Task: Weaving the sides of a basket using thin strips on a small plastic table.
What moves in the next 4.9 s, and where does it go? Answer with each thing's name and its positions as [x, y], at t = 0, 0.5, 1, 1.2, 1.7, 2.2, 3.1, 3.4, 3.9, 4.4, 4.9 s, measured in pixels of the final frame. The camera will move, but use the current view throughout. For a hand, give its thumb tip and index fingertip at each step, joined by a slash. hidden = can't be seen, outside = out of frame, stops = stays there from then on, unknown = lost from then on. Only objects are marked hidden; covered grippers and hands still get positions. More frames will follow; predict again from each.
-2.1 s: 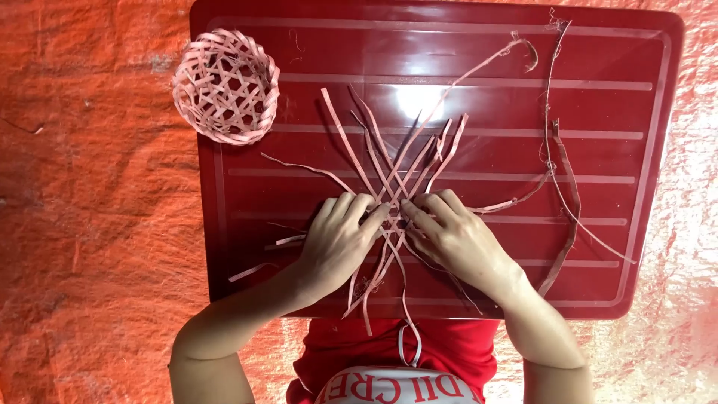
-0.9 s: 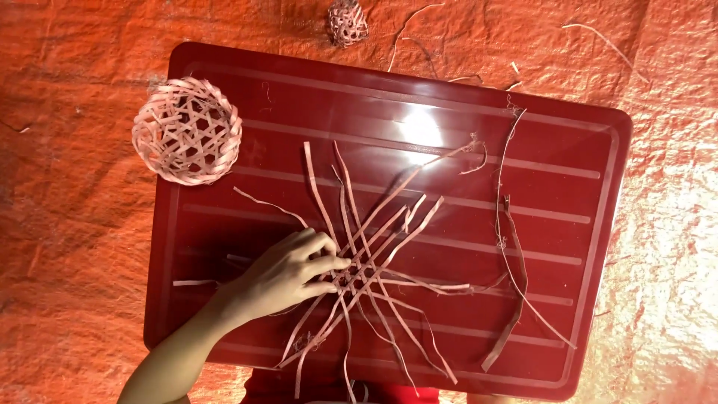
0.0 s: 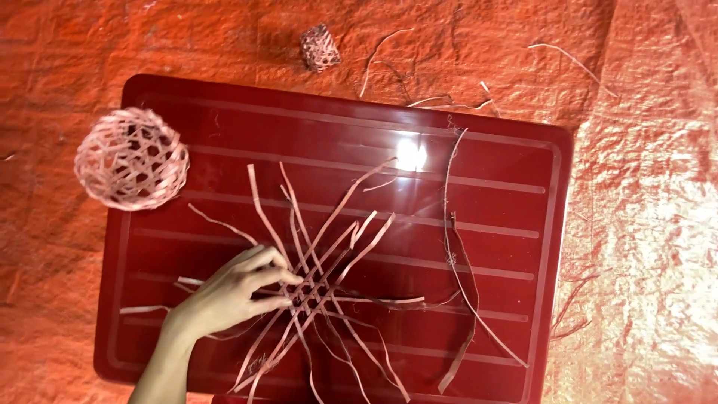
flat woven basket base with loose strip ends: [310, 294] [310, 294] [310, 294] [310, 294] [310, 294] [310, 294] [310, 294] [310, 294] [298, 306] [296, 322] [297, 320]
single pink weaving strip: hidden hidden hidden hidden hidden hidden [226, 302] [269, 257] [352, 281] [264, 259] [283, 269]
bunch of spare pink strips: hidden hidden [604, 346] [669, 370] [518, 257] [471, 277] [440, 295] stops
left hand: [288, 307]/[298, 285] [291, 301]/[294, 288] [288, 302]/[290, 291] [277, 306]/[285, 290] [269, 324]/[276, 302] [267, 318]/[276, 299] [267, 316]/[267, 290] [241, 295]/[241, 268] [230, 289]/[221, 242] [234, 301]/[234, 295] [259, 309]/[246, 288]

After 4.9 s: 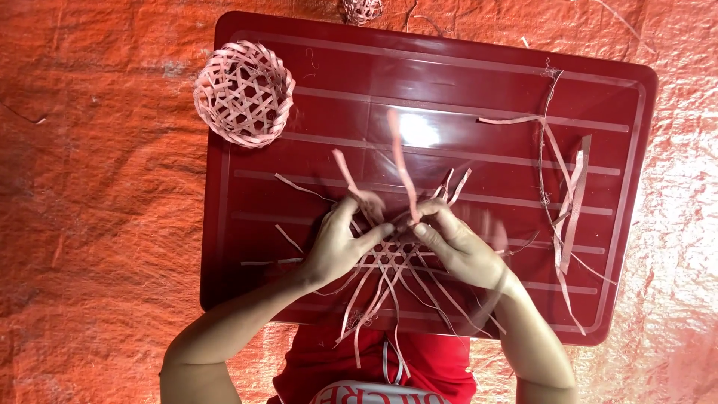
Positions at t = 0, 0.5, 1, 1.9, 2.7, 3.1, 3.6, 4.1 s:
single pink weaving strip: [409, 191] [421, 182] [430, 186] [427, 238] [415, 222] [411, 219] [417, 214] [413, 213]
left hand: [389, 227]/[378, 207] [394, 235]/[399, 213] [402, 248]/[413, 229] [382, 232]/[389, 244] [392, 245]/[392, 258] [398, 252]/[396, 254] [343, 197]/[324, 159] [393, 275]/[394, 212]
right hand: [416, 227]/[409, 220] [418, 215]/[413, 208] [433, 210]/[426, 202] [455, 233]/[442, 232] [440, 221]/[428, 222] [433, 225]/[425, 218] [435, 221]/[436, 217] [443, 229]/[445, 214]

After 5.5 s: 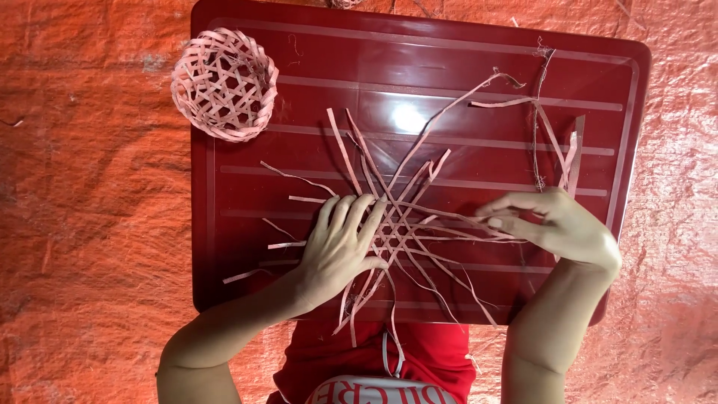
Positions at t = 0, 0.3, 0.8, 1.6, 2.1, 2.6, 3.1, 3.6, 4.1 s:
single pink weaving strip: [399, 204] [406, 197] [401, 198] [397, 206] [394, 208] [396, 210] [393, 209] [388, 210] [391, 217]
left hand: [389, 270]/[380, 199] [390, 270]/[379, 197] [386, 269]/[383, 198] [387, 266]/[386, 196] [388, 267]/[381, 207] [386, 267]/[384, 212] [386, 269]/[384, 213] [386, 267]/[374, 207] [385, 275]/[379, 217]
right hand: [497, 226]/[478, 216] [509, 247]/[479, 228] [533, 162]/[545, 145] [414, 230]/[413, 210] [411, 224]/[411, 214] [414, 214]/[424, 208] [405, 210]/[415, 207] [405, 213]/[413, 208] [400, 238]/[403, 220]

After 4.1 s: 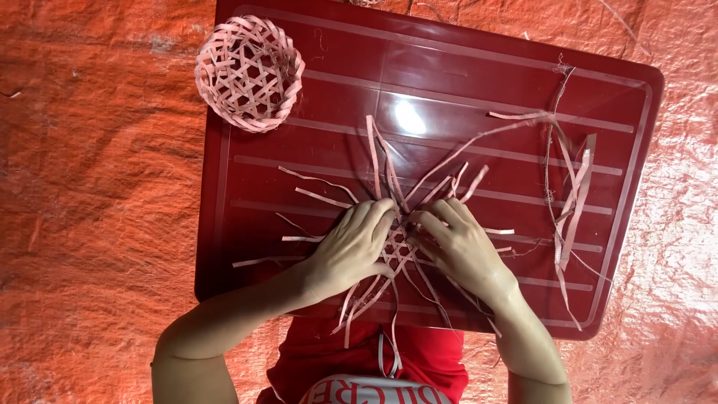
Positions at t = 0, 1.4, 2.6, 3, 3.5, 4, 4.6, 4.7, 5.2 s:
left hand: [391, 277]/[390, 218] [390, 259]/[390, 225] [401, 262]/[393, 226] [397, 264]/[397, 228] [397, 252]/[398, 223] [389, 235]/[415, 206] [382, 231]/[400, 230] [381, 232]/[402, 232] [393, 234]/[405, 234]
right hand: [411, 240]/[416, 223] [420, 259]/[420, 225] [415, 253]/[424, 214] [410, 223]/[414, 205] [410, 227]/[412, 219] [412, 229]/[412, 225] [407, 230]/[409, 225] [407, 228]/[410, 217] [419, 234]/[417, 228]

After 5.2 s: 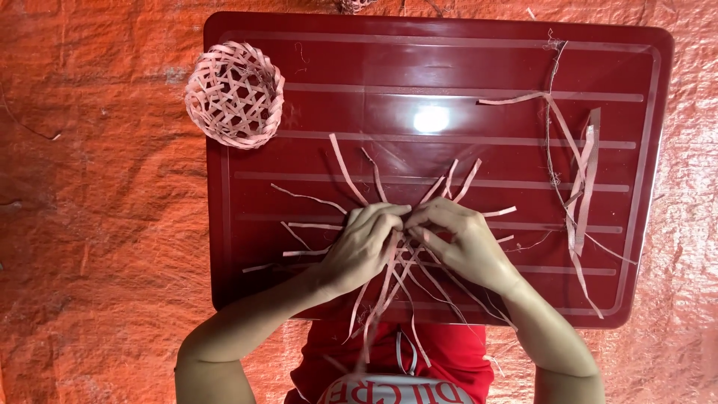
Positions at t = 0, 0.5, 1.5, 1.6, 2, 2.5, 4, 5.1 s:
flat woven basket base with loose strip ends: [403, 247] [394, 258] [397, 250] [400, 248] [399, 230] stops
single pink weaving strip: hidden hidden [400, 231] [400, 231] [398, 210] stops
left hand: [391, 231]/[402, 230] [389, 232]/[402, 210] [378, 222]/[375, 197] [383, 240]/[377, 213] [378, 255]/[386, 212] [382, 248]/[381, 215] [381, 248]/[378, 217] [376, 246]/[379, 219]
right hand: [412, 229]/[409, 224] [408, 238]/[405, 235] [420, 215]/[425, 190] [434, 206]/[455, 172] [465, 199]/[488, 191] [415, 252]/[417, 208] [415, 252]/[415, 214] [410, 247]/[414, 217]

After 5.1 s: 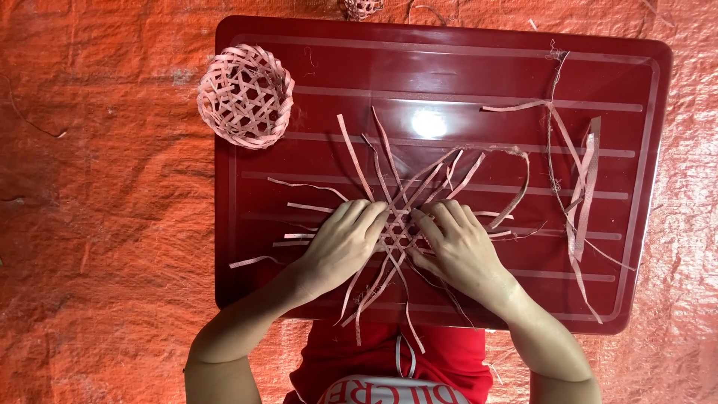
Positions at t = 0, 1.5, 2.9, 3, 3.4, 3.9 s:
left hand: [378, 246]/[382, 219] [374, 242]/[382, 212] [373, 235]/[376, 215] [383, 246]/[377, 225] [395, 260]/[381, 226] [388, 259]/[383, 224]
right hand: [413, 247]/[417, 218] [419, 254]/[419, 214] [417, 247]/[421, 213] [418, 248]/[418, 213] [416, 249]/[397, 198] [417, 250]/[399, 205]

